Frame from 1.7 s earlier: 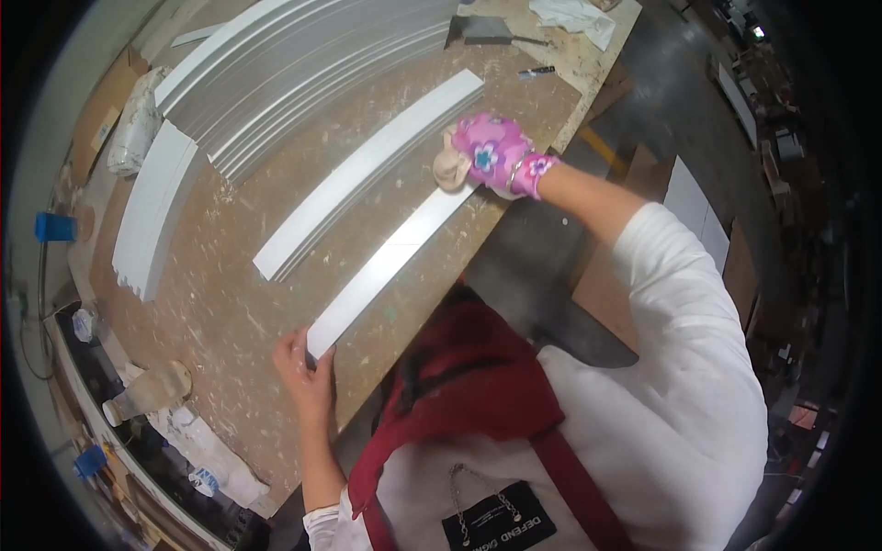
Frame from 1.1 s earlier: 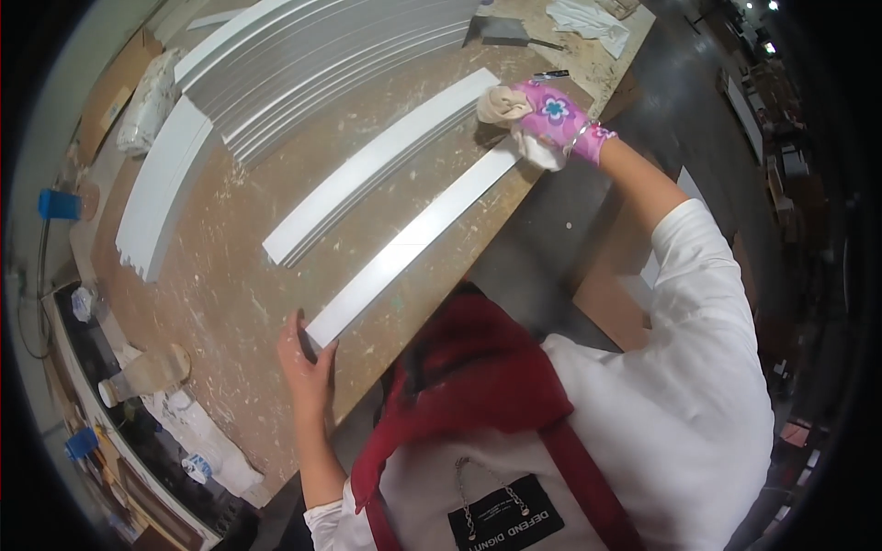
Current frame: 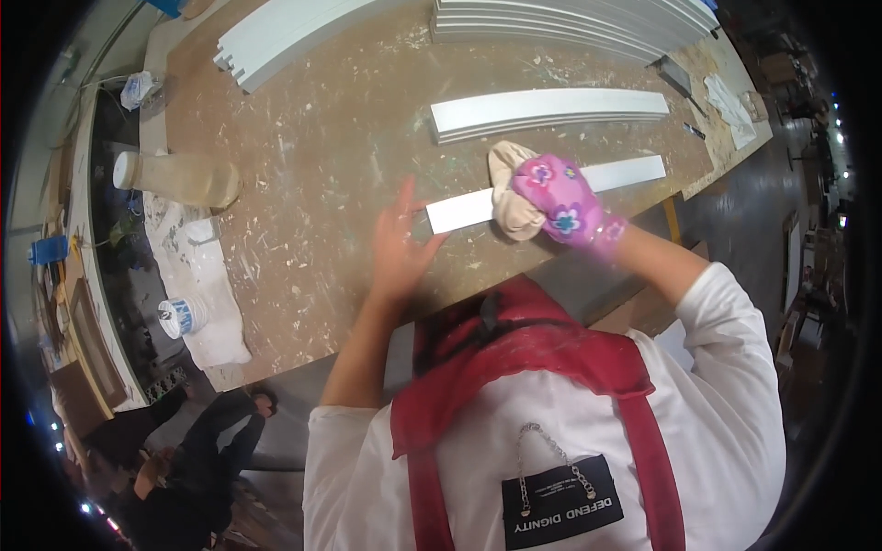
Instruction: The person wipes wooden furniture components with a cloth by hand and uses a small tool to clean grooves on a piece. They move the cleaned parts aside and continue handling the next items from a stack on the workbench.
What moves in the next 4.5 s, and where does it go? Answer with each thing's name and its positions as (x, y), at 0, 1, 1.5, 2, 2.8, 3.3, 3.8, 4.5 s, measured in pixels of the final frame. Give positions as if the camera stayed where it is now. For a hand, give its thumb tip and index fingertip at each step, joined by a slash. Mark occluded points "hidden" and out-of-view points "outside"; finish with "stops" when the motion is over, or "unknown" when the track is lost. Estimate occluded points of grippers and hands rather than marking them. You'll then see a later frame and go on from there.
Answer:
beige wiping cloth: (511, 193) (468, 219) (612, 163) (673, 159) (651, 151) (680, 175) (556, 172) (661, 143)
white wooden slat: (551, 191) (551, 185) (549, 186) (557, 184) (548, 189) (557, 183) (522, 196) (536, 195)
left hand: (441, 233)/(404, 179) (440, 238)/(413, 183) (429, 240)/(421, 194) (427, 240)/(424, 198) (432, 239)/(424, 193) (435, 246)/(434, 208) (418, 261)/(416, 226) (417, 259)/(413, 226)
right hand: (498, 196)/(490, 178) (491, 231)/(472, 209) (605, 189)/(600, 175) (677, 162)/(670, 154) (635, 158)/(628, 152) (674, 168)/(669, 160) (573, 183)/(578, 166) (659, 146)/(653, 141)

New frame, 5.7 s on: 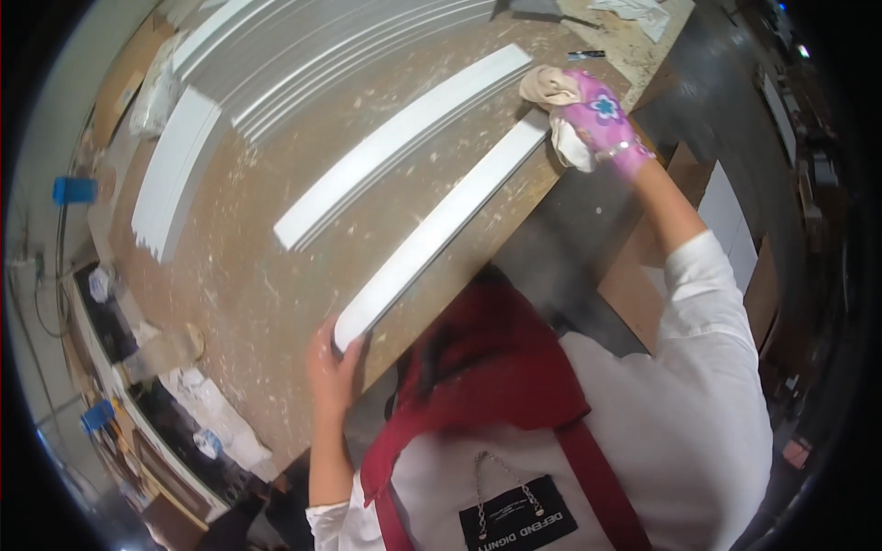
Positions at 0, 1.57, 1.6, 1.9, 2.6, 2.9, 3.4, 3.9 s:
beige wiping cloth: (554, 102) (574, 132) (574, 132) (422, 251) (581, 109) (403, 298) (538, 133) (477, 183)
white wooden slat: (441, 223) (424, 236) (424, 236) (382, 286) (430, 230) (476, 200) (426, 238) (388, 258)
left hand: (355, 338)/(340, 319) (325, 358)/(312, 310) (329, 357)/(313, 312) (328, 351)/(320, 334) (321, 342)/(315, 329) (316, 349)/(307, 338) (325, 343)/(320, 330) (281, 351)/(272, 335)
right hand: (542, 112)/(535, 97) (576, 117)/(571, 111) (579, 118)/(575, 111) (443, 265)/(426, 252) (577, 112)/(562, 89) (438, 264)/(408, 235) (550, 127)/(529, 104) (505, 142)/(471, 148)

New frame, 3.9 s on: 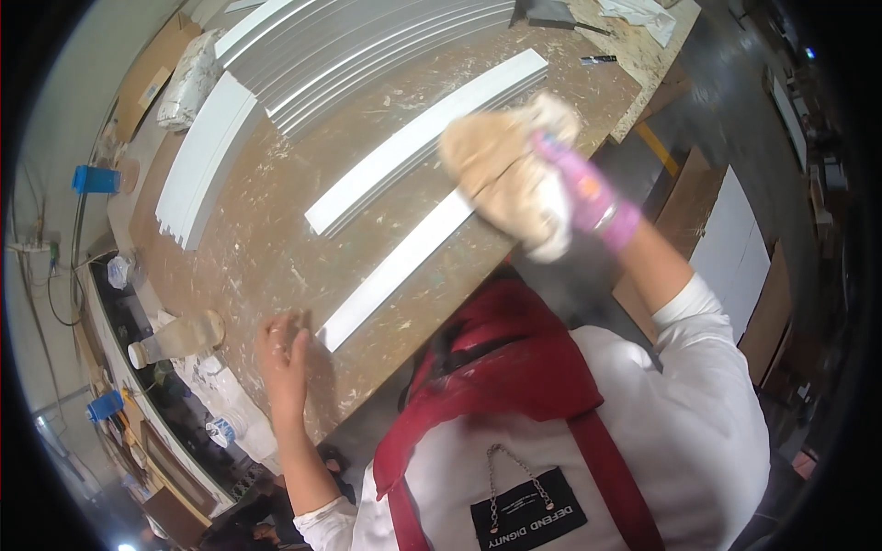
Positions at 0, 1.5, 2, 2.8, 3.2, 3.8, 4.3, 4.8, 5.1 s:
beige wiping cloth: (507, 172) (315, 296) (326, 284) (500, 172) (317, 313) (345, 289) (400, 227) (497, 135) (465, 167)
white wooden slat: (418, 245) (418, 245) (418, 245) (418, 245) (416, 250) (415, 247) (407, 261) (436, 229) (434, 231)
clear plastic bottle with white cap: (178, 337) (229, 312) (250, 331) (175, 298) stops
left hand: (305, 333)/(296, 318) (215, 327)/(218, 282) (245, 338)/(249, 297) (202, 304)/(169, 309) (358, 334)/(331, 318) (354, 335)/(308, 313) (375, 318)/(353, 298) stops
right hand: (534, 134)/(502, 140) (319, 270)/(303, 280) (328, 261)/(308, 264) (532, 159)/(513, 150) (352, 324)/(331, 314) (366, 290)/(359, 284) (420, 229)/(416, 220) (512, 149)/(499, 139) (496, 157)/(484, 148)

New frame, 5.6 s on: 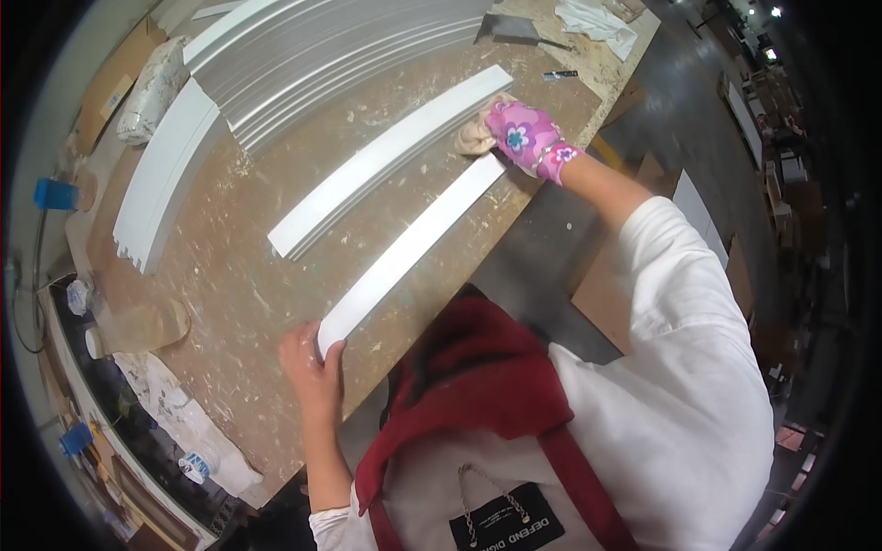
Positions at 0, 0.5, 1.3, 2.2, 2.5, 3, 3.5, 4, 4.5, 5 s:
beige wiping cloth: (478, 132) (441, 162) (409, 269) (533, 153) (556, 151) (541, 178) (549, 167) (481, 159) (547, 112) (576, 108)
white wooden slat: (407, 248) (403, 250) (385, 287) (425, 253) (433, 235) (191, 171) (179, 177) hidden hidden hidden
white wooden slat: (380, 150) (380, 150) (380, 150) (380, 150) (380, 150) (380, 150) (380, 150) (409, 217) (439, 224) (438, 219)
left hand: (337, 346)/(316, 327) (338, 348)/(314, 330) (340, 356)/(323, 339) (345, 349)/(338, 335) (334, 341)/(321, 335) (184, 243)/(174, 237) (210, 223)/(193, 207) (343, 322)/(316, 295) (361, 329)/(338, 305) (354, 330)/(331, 304)
right hand: (479, 142)/(475, 136) (471, 157)/(460, 141) (410, 249)/(410, 233) (546, 157)/(530, 138) (561, 160)/(552, 128) (559, 186)/(549, 156) (550, 164)/(545, 146) (472, 197)/(457, 176) (546, 131)/(543, 112) (567, 114)/(559, 105)

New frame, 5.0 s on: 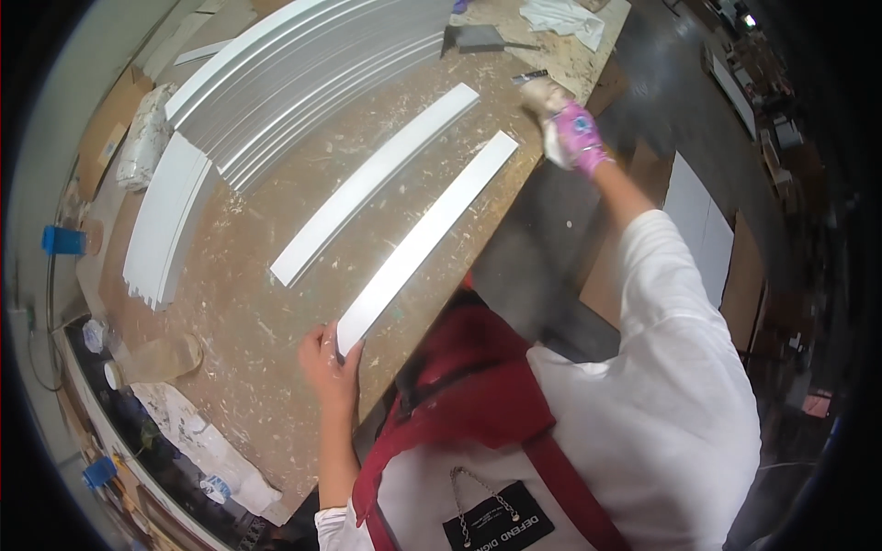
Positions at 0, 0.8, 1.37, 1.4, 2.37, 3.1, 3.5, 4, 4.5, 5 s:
beige wiping cloth: (547, 107) (444, 203) (344, 344) (342, 344) (418, 182) (486, 132) (465, 156) (392, 233) (450, 163) (317, 339)
white wooden slat: (423, 236) (409, 256) (408, 250) (408, 249) (410, 248) (410, 247) (408, 257) (402, 252) (374, 263) (378, 265)
left hand: (355, 348)/(331, 326) (351, 349)/(307, 324) (349, 349)/(303, 324) (349, 349)/(303, 324) (342, 360)/(316, 336) (332, 350)/(324, 339) (334, 353)/(327, 345) (336, 337)/(323, 329) (316, 356)/(299, 338) (336, 357)/(293, 334)
right hand: (539, 115)/(530, 108) (450, 235)/(429, 223) (381, 336)/(354, 340) (381, 338)/(355, 342) (462, 186)/(451, 175) (477, 167)/(471, 158) (481, 174)/(475, 159) (413, 248)/(391, 234) (467, 170)/(451, 155) (354, 347)/(335, 340)

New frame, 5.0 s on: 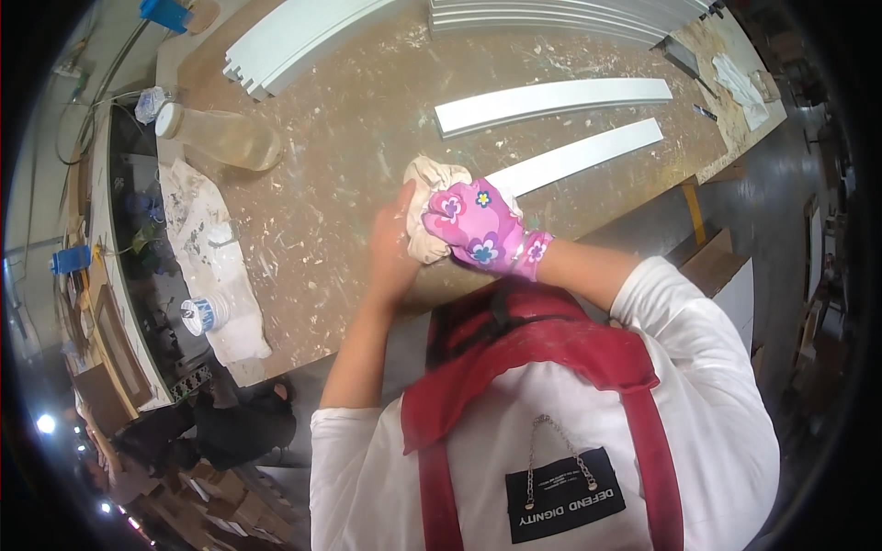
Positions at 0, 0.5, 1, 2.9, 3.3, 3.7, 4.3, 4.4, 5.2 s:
beige wiping cloth: (430, 204) (470, 187) (529, 149) (651, 131) (651, 121) (645, 131) (656, 132) (610, 137) (490, 180)
white wooden slat: (540, 169) (548, 161) (512, 185) (545, 179) (549, 175) (543, 178) (547, 180) (547, 178) (571, 163)
right hand: (464, 232)/(447, 215) (493, 206)/(492, 192) (553, 178)/(549, 165) (660, 142)/(662, 129) (659, 139)/(665, 130) (659, 136)/(660, 130) (654, 142)/(656, 135) (601, 162)/(600, 154) (510, 198)/(503, 184)

